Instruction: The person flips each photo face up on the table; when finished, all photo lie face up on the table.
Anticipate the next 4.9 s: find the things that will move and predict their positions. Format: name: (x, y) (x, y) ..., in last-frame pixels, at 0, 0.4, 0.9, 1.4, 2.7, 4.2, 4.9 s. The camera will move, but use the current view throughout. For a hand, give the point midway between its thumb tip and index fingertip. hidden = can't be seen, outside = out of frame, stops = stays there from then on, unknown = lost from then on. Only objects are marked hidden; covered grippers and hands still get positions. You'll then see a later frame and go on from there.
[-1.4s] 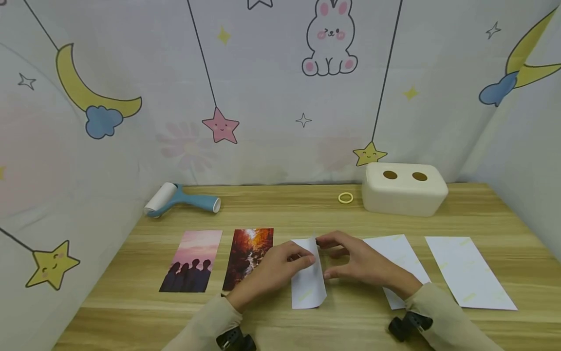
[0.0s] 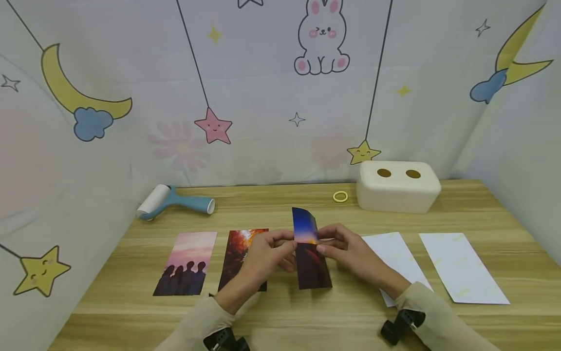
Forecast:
left hand: (294, 240) (290, 234) (287, 234) (287, 241) (289, 251) (295, 250) (351, 260)
right hand: (312, 238) (318, 231) (321, 230) (321, 236) (319, 244) (325, 236) (372, 223)

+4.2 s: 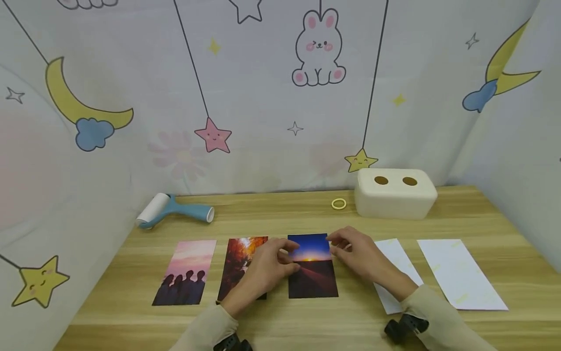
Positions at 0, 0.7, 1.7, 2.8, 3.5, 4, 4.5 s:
left hand: (295, 257) (350, 267) (386, 287) stops
right hand: (324, 243) (370, 230) (390, 242) (398, 253) (405, 259) stops

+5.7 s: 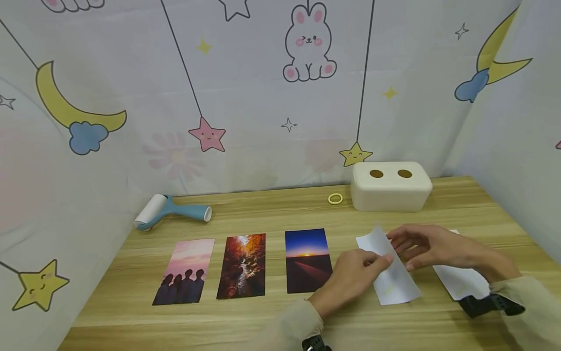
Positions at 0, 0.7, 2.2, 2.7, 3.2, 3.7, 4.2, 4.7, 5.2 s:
family portrait photo: (389, 266) (385, 267) (378, 236) (377, 243) (374, 248) (373, 251) stops
left hand: (382, 260) (379, 257) (351, 226) (349, 232) (346, 240) (345, 248) stops
right hand: (390, 249) (382, 251) (385, 225) (382, 231) (380, 236) (377, 241) (375, 245) stops

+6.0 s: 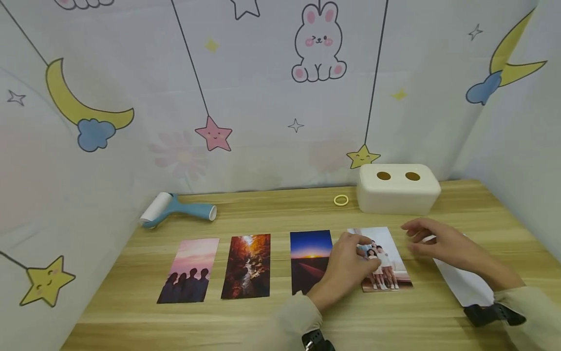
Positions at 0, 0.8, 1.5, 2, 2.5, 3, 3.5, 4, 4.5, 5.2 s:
blue group photo of people in suits: (463, 276) (463, 276) (463, 276) (471, 270) (471, 267) (475, 267) (475, 264) (467, 266) (463, 270) (462, 260)
left hand: (369, 250) (443, 274) (456, 291) (455, 292) (456, 284) (453, 284) (453, 285) (456, 269) (451, 262) (445, 247)
right hand: (397, 235) (448, 235) (457, 242) (457, 241) (473, 247) (479, 256) (474, 248) (463, 252) (451, 254) (446, 243)

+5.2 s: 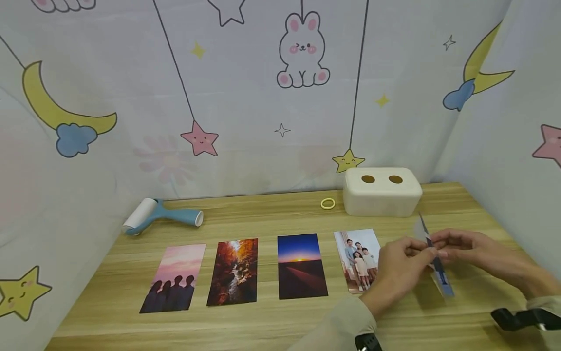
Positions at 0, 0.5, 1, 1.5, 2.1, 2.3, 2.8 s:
blue group photo of people in suits: (434, 256) (428, 246) (426, 248) (424, 256) stops
left hand: (426, 247) (414, 238) (404, 239) (398, 252) (396, 256) stops

